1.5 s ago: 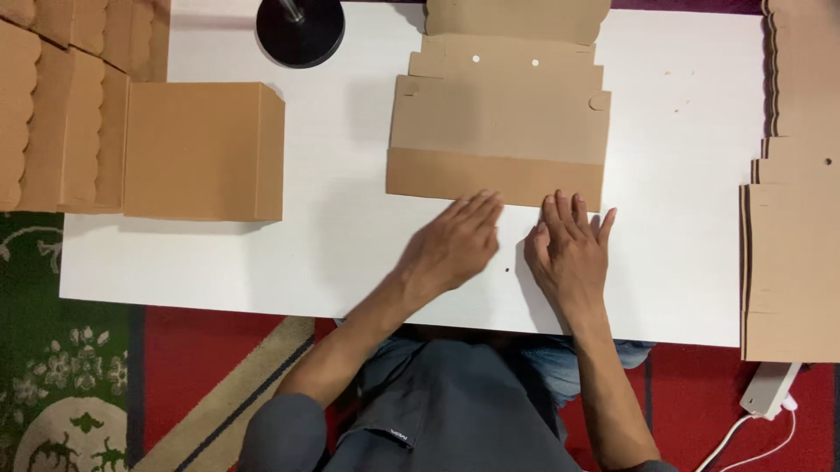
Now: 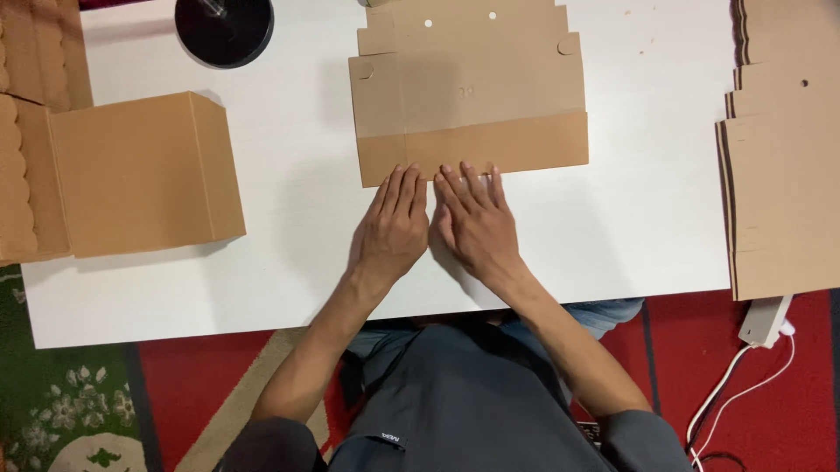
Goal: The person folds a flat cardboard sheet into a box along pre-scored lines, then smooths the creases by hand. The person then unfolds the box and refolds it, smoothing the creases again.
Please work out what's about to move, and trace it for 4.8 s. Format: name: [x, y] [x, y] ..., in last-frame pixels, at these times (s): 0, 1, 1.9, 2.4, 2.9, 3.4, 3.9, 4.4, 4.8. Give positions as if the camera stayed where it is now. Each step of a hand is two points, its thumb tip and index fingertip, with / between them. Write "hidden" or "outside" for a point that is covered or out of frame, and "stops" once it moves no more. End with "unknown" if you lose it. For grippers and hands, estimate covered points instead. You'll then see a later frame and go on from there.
left hand: [420, 205]/[423, 177] [430, 208]/[427, 177] [468, 207]/[461, 177] [397, 208]/[392, 181] [451, 206]/[451, 176] [485, 207]/[480, 178] [397, 198]/[393, 173] [503, 210]/[502, 179] [393, 202]/[389, 177]
right hand: [443, 208]/[435, 175] [551, 185]/[548, 149] stops

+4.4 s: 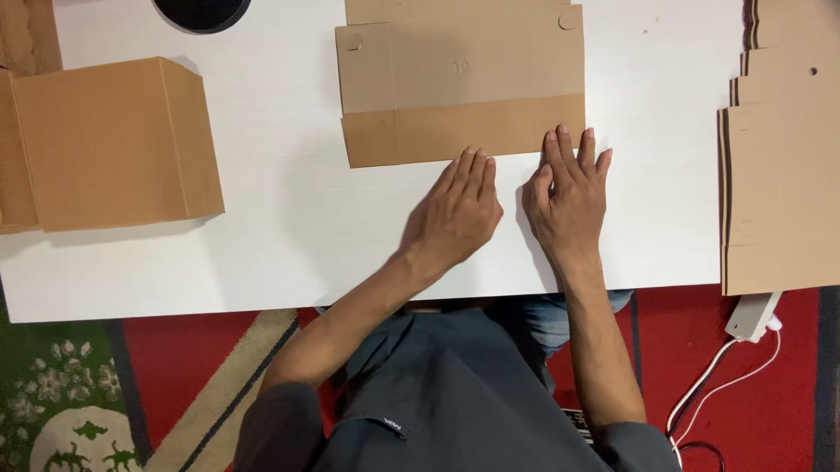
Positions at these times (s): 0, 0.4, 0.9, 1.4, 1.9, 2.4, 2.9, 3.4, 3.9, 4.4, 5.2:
flat die-cut cardboard box sheet: [459, 47] [459, 50] [459, 49] [459, 47] [460, 46] [460, 45] [462, 43] [467, 45] [463, 45] [462, 45] [472, 35]
left hand: [493, 195]/[493, 163] [379, 183]/[376, 156] [396, 186]/[394, 155] [407, 181]/[398, 158] [403, 184]/[396, 159] [404, 183]/[396, 157] [511, 201]/[517, 161] [404, 198]/[393, 168] [490, 184]/[494, 147] [417, 186]/[413, 148] [489, 178]/[457, 135]
right hand: [546, 168]/[548, 133] [547, 167]/[549, 132] [449, 186]/[441, 150] [461, 185]/[460, 146] [545, 175]/[542, 141] [446, 188]/[437, 157] [522, 174]/[518, 141] [526, 173]/[522, 140] [524, 173]/[520, 139] [434, 183]/[427, 147] [538, 169]/[543, 133]

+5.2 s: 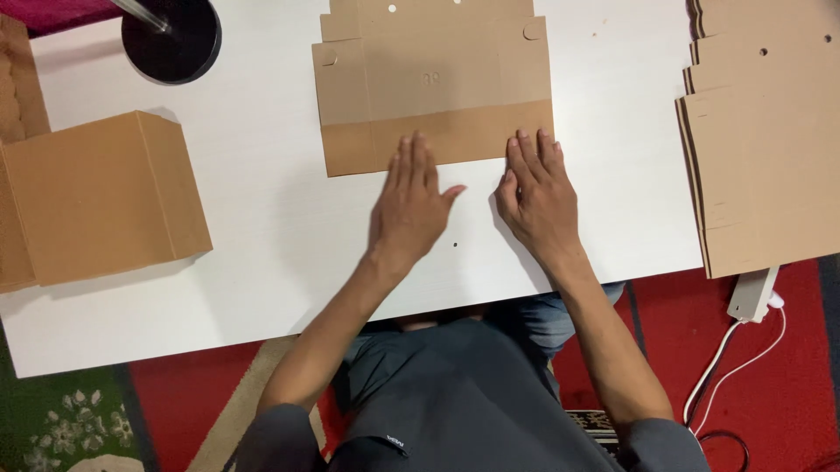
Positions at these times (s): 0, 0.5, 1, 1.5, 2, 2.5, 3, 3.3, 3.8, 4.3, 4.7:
flat die-cut cardboard box sheet: [429, 55] [428, 54] [419, 45] [420, 42] [409, 46] [400, 50] [401, 45] [398, 46] [397, 44] [390, 43] [388, 45]
left hand: [464, 187]/[428, 149] [380, 182]/[359, 159] [425, 179]/[397, 147] [418, 175]/[404, 147] [380, 191]/[375, 159] [359, 199]/[342, 169] [367, 188]/[353, 157] [366, 175]/[355, 156] [389, 151]/[388, 128] [438, 154]/[471, 130] [438, 158]/[472, 133]
right hand: [509, 173]/[509, 138] [501, 173]/[494, 139] [475, 167]/[471, 129] [489, 164]/[485, 127] [481, 165]/[475, 129] [398, 186]/[388, 153] [414, 180]/[405, 146] [494, 157]/[497, 124] [447, 171]/[441, 135] [481, 172]/[479, 138] [481, 172]/[477, 138]

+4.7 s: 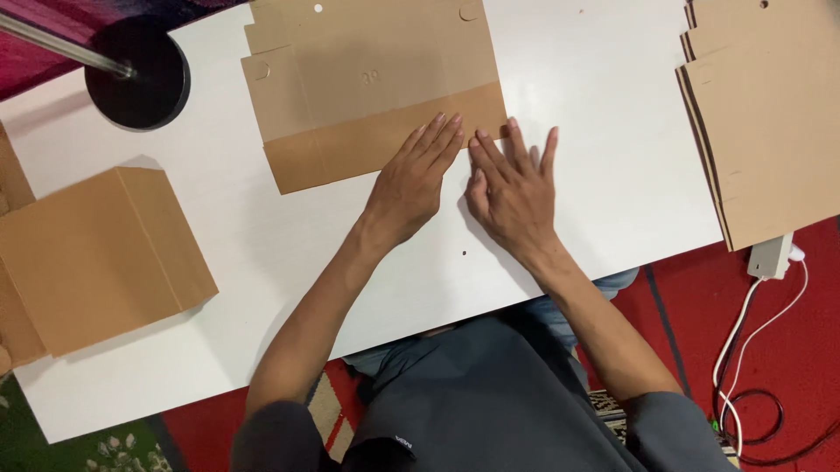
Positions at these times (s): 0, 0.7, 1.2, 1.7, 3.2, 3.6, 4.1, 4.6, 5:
flat die-cut cardboard box sheet: [362, 54] [357, 48] [372, 50] [376, 46] [380, 37] stops
left hand: [432, 164]/[463, 133] [431, 191]/[435, 150] [345, 227]/[341, 188] [413, 210]/[419, 167] [406, 215]/[408, 175] [422, 209]/[418, 169] [353, 213]/[352, 177] [384, 218]/[379, 180] [416, 218]/[409, 178]
right hand: [479, 171]/[470, 137] [477, 162]/[467, 127] [499, 159]/[494, 129] [429, 187]/[415, 154] [455, 172]/[439, 141] stops

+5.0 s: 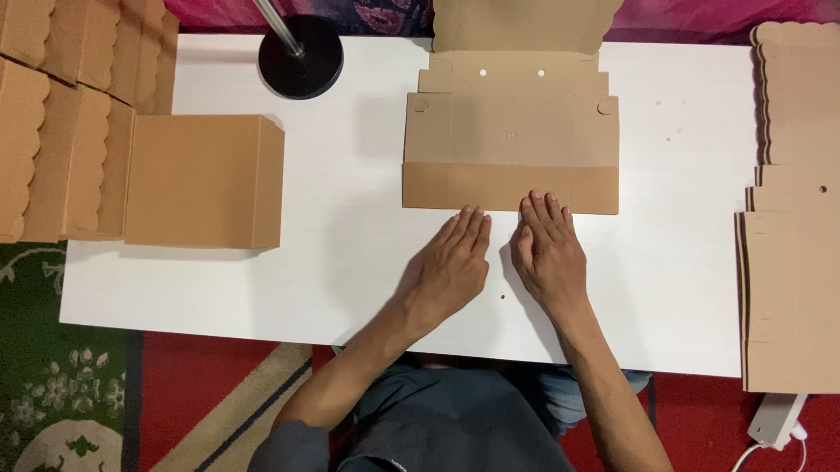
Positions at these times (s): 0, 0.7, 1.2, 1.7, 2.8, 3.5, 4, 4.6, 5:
flat die-cut cardboard box sheet: [511, 105] [512, 104] [513, 105] [509, 104] [506, 104] [501, 138] [493, 149] [487, 196] [528, 220]
left hand: [476, 254]/[483, 219] [483, 246]/[490, 212] [488, 249]/[500, 213] [469, 234]/[478, 205] [463, 232]/[478, 206] [467, 243]/[470, 192] [426, 250]/[428, 263] [453, 334]/[455, 335] [402, 307]/[409, 307]
right hand: [527, 230]/[524, 200] [527, 231]/[523, 201] [518, 231]/[519, 201] [504, 232]/[503, 203] [484, 230]/[480, 203] [525, 234]/[544, 190] [555, 285]/[551, 276] [528, 321]/[514, 285] [516, 305]/[511, 300]

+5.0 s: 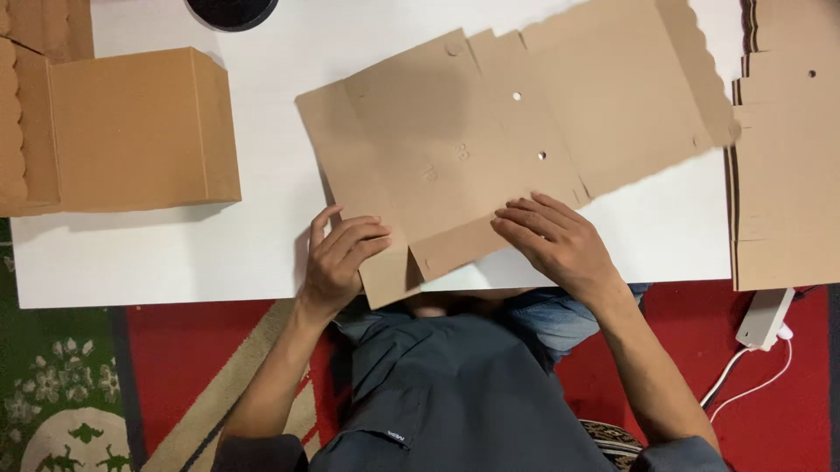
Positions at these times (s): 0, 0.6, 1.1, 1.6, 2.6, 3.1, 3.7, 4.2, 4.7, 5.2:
flat die-cut cardboard box sheet: [505, 135] [518, 128] [537, 99] [536, 55] [539, 51] [540, 49] [540, 49] [536, 49] stops
left hand: [381, 245]/[390, 246] [405, 200]/[411, 176] [429, 175]/[421, 132] [425, 124]/[423, 87] [441, 126]/[452, 98] [458, 126]/[454, 102] [456, 128]/[460, 108] [462, 155]/[458, 125] [423, 157]/[423, 157] [431, 149]/[431, 123]
right hand: [500, 229]/[495, 224] [479, 173]/[487, 145] [485, 150]/[490, 119] [437, 152]/[431, 116] [474, 146]/[492, 106] [477, 149]/[470, 121] [482, 142]/[480, 115] [483, 141]/[479, 114] [481, 144]/[475, 118] [454, 151]/[447, 125]

